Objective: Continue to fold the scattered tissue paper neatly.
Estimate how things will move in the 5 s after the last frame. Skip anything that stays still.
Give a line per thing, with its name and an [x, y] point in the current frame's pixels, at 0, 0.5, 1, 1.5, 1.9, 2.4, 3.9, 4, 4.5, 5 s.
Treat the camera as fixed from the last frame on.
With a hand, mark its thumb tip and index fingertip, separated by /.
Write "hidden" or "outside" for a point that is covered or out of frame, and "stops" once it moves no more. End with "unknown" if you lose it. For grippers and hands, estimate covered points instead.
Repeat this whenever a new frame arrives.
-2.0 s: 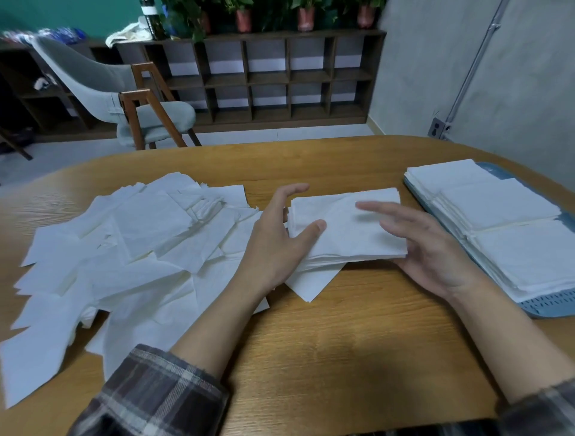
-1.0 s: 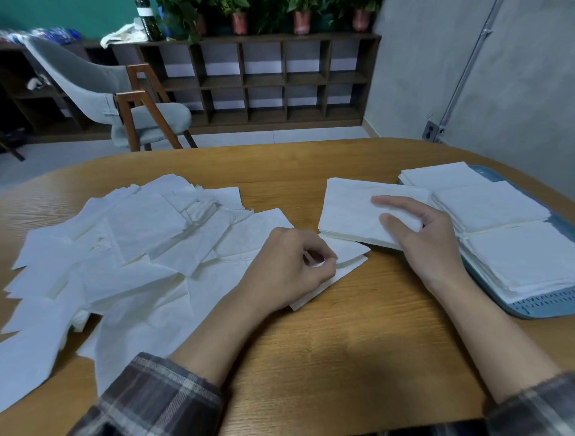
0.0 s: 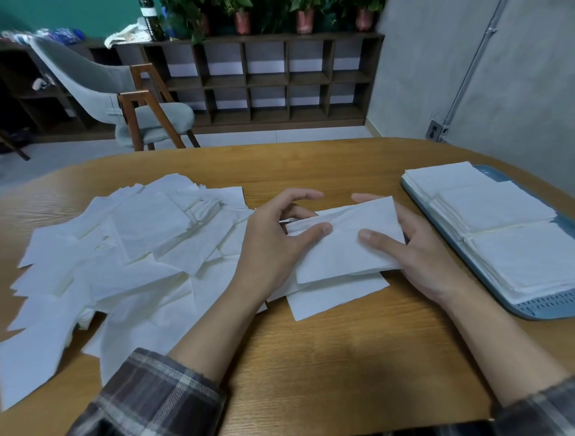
thick stack of folded white tissues: [346, 234] [356, 227] [355, 227] [369, 218] [359, 215] [363, 214] [370, 213] [376, 210] [362, 213] [358, 217]
white tissue sheet: [346, 241] [356, 225] [355, 224] [369, 216] hidden hidden hidden hidden hidden hidden
white tissue sheet: [334, 291] [334, 291] [334, 291] [349, 275] [347, 262] [345, 240] [372, 213] [378, 209] hidden hidden
white tissue sheet: hidden [294, 288] [294, 288] [294, 288] [294, 288] [294, 288] [294, 288] [308, 275] [340, 254] [345, 251]
left hand: [330, 224]/[321, 198] [334, 213]/[320, 185] [335, 239]/[323, 186] [351, 289]/[352, 286] [343, 247]/[345, 254] [337, 226]/[333, 218] [335, 247]/[315, 203] [337, 267]/[323, 239] [338, 243]/[342, 246] [342, 230]/[338, 220]
right hand: [359, 231]/[354, 197] [373, 216]/[398, 158] [365, 231]/[358, 212] [378, 222]/[371, 203] [382, 211]/[361, 210] [376, 219]/[373, 220] [380, 220]/[376, 201] [384, 216]/[380, 198] [371, 222]/[360, 206] [367, 222]/[368, 222]

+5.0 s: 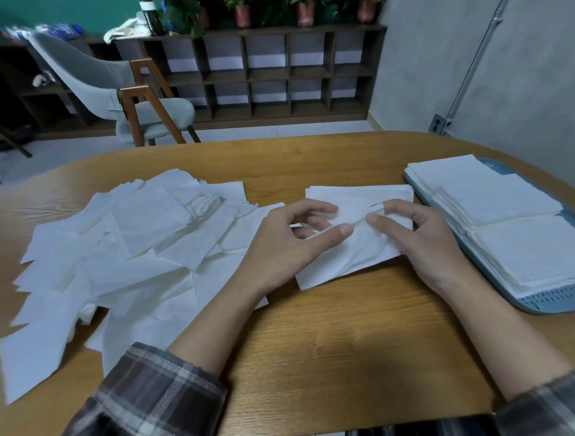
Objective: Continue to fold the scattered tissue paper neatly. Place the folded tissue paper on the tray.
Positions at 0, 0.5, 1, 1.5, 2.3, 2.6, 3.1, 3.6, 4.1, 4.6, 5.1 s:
thick stack of folded white tissues: [359, 211] [347, 228] [340, 233] [355, 223] [346, 237] [345, 240] [438, 233] [505, 164] [464, 156] [472, 157] [460, 166]
white tissue sheet: [346, 245] [346, 238] [340, 234] [353, 220] hidden hidden hidden hidden hidden hidden hidden
left hand: [344, 224]/[339, 214] [328, 217]/[328, 212] [326, 210]/[323, 203] [319, 181]/[306, 178] [337, 240]/[340, 221] [337, 241]/[337, 221] [404, 230]/[411, 200] [473, 159]/[470, 138] [434, 157]/[433, 144] [465, 156]/[445, 139] [469, 192]/[441, 162]
right hand: [369, 216]/[369, 217] [368, 227]/[356, 215] [364, 216]/[348, 213] [377, 207]/[389, 159] [353, 247]/[347, 211] [352, 246]/[348, 213] [449, 237]/[450, 192] [519, 170]/[517, 138] [478, 162]/[477, 140] [480, 160]/[475, 136] [473, 180]/[462, 161]

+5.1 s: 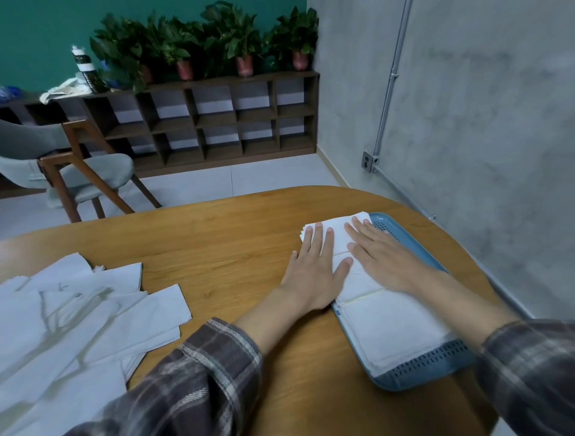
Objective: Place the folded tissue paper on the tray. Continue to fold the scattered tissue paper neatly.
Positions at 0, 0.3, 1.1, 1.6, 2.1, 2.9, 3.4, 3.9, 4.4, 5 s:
thin stack of folded white tissues: hidden hidden outside outside outside outside [40, 344] outside outside outside
white tissue sheet: hidden hidden hidden hidden hidden [174, 327] [179, 315] [165, 314] [162, 323] [169, 316]
left hand: [347, 258]/[327, 227] [345, 253]/[328, 221] [55, 385]/[63, 337] [109, 352]/[115, 317] [138, 324]/[140, 299] [135, 287]/[134, 281] [172, 323]/[170, 321] [148, 303]/[152, 302] [144, 317]/[139, 299] [144, 301]/[134, 296]
right hand: [353, 244]/[347, 223] [349, 238]/[348, 214] [113, 337]/[114, 293] [151, 329]/[150, 300] [172, 305]/[169, 301] [197, 290]/[186, 286] [232, 274]/[213, 266] [179, 306]/[178, 296] [185, 297]/[182, 287] [189, 305]/[178, 290]

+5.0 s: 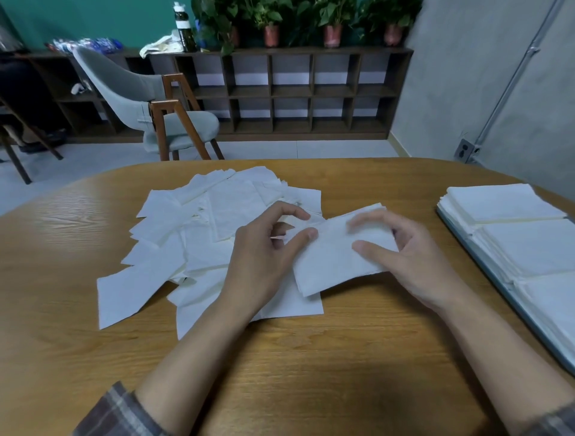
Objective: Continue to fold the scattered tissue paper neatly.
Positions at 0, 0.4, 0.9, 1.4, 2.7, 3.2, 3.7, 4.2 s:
thin stack of folded white tissues: [341, 249] [355, 233] [348, 229] [345, 227] [326, 260] [366, 230] [371, 227] [359, 242]
white tissue sheet: [341, 251] [359, 230] [347, 223] hidden hidden hidden hidden hidden
white tissue sheet: [292, 301] [298, 296] [310, 266] [326, 257] [333, 247] [370, 226] [371, 221] hidden
white tissue sheet: hidden hidden hidden hidden hidden [311, 258] [312, 259] [338, 254]
left hand: [312, 232]/[306, 224] [329, 309]/[317, 294] [327, 267]/[336, 275] [290, 225]/[302, 230] [317, 240]/[306, 205] [323, 282]/[311, 256] [308, 271]/[305, 273] [332, 241]/[331, 239]
right hand: [354, 245]/[349, 226] [371, 227]/[359, 219] [371, 255]/[349, 216] [348, 260]/[337, 233] [350, 243]/[345, 224] [384, 227]/[371, 220] [387, 224]/[372, 214] [345, 259]/[337, 241]

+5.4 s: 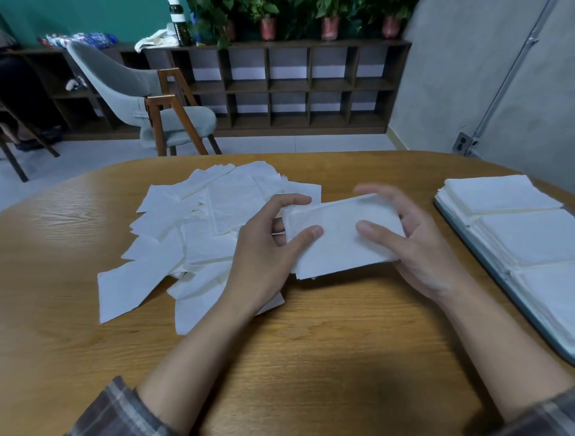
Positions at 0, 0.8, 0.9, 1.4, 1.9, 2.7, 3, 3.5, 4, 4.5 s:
thin stack of folded white tissues: [341, 236] [367, 209] [365, 210] [347, 220] [354, 209] [349, 207] [338, 226] [358, 223] [362, 226] [361, 229]
white tissue sheet: [341, 236] [367, 211] [365, 212] hidden hidden hidden hidden hidden hidden hidden
long creased white tissue sheet: hidden [317, 249] [318, 250] [334, 254] [334, 261] [340, 303] [338, 302] [343, 313] [347, 338] [349, 353]
left hand: [319, 227]/[310, 202] [306, 259]/[311, 258] [311, 253]/[315, 251] [328, 241]/[336, 236] [317, 234]/[321, 227] [313, 226]/[315, 223] [312, 223]/[310, 216] [327, 261]/[308, 205] [350, 260]/[343, 293] [351, 321]/[350, 309]
right hand: [354, 226]/[357, 192] [380, 221]/[361, 201] [378, 221]/[359, 200] [340, 251]/[338, 235] [354, 234]/[350, 233] [367, 221]/[353, 221] [350, 229]/[342, 211] [374, 214]/[390, 177] [378, 218]/[361, 214] [375, 220]/[357, 218]

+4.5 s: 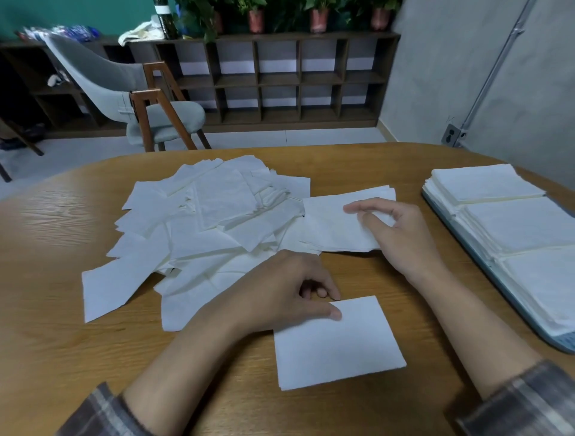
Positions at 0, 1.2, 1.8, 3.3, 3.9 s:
thin stack of folded white tissues: [349, 220] [324, 231] [330, 239] [347, 206] [330, 229]
long creased white tissue sheet: [338, 343] [324, 249] [330, 238] [347, 207] hidden
white tissue sheet: [296, 239] hidden hidden [309, 237] [325, 227]
left hand: [339, 312]/[339, 300] [313, 224]/[304, 215] [300, 213]/[307, 203] [310, 236]/[312, 235] [304, 224]/[293, 195]
right hand: [363, 211]/[344, 210] [337, 225]/[326, 221] [348, 213]/[340, 204] [354, 216]/[342, 201] [348, 222]/[335, 209]

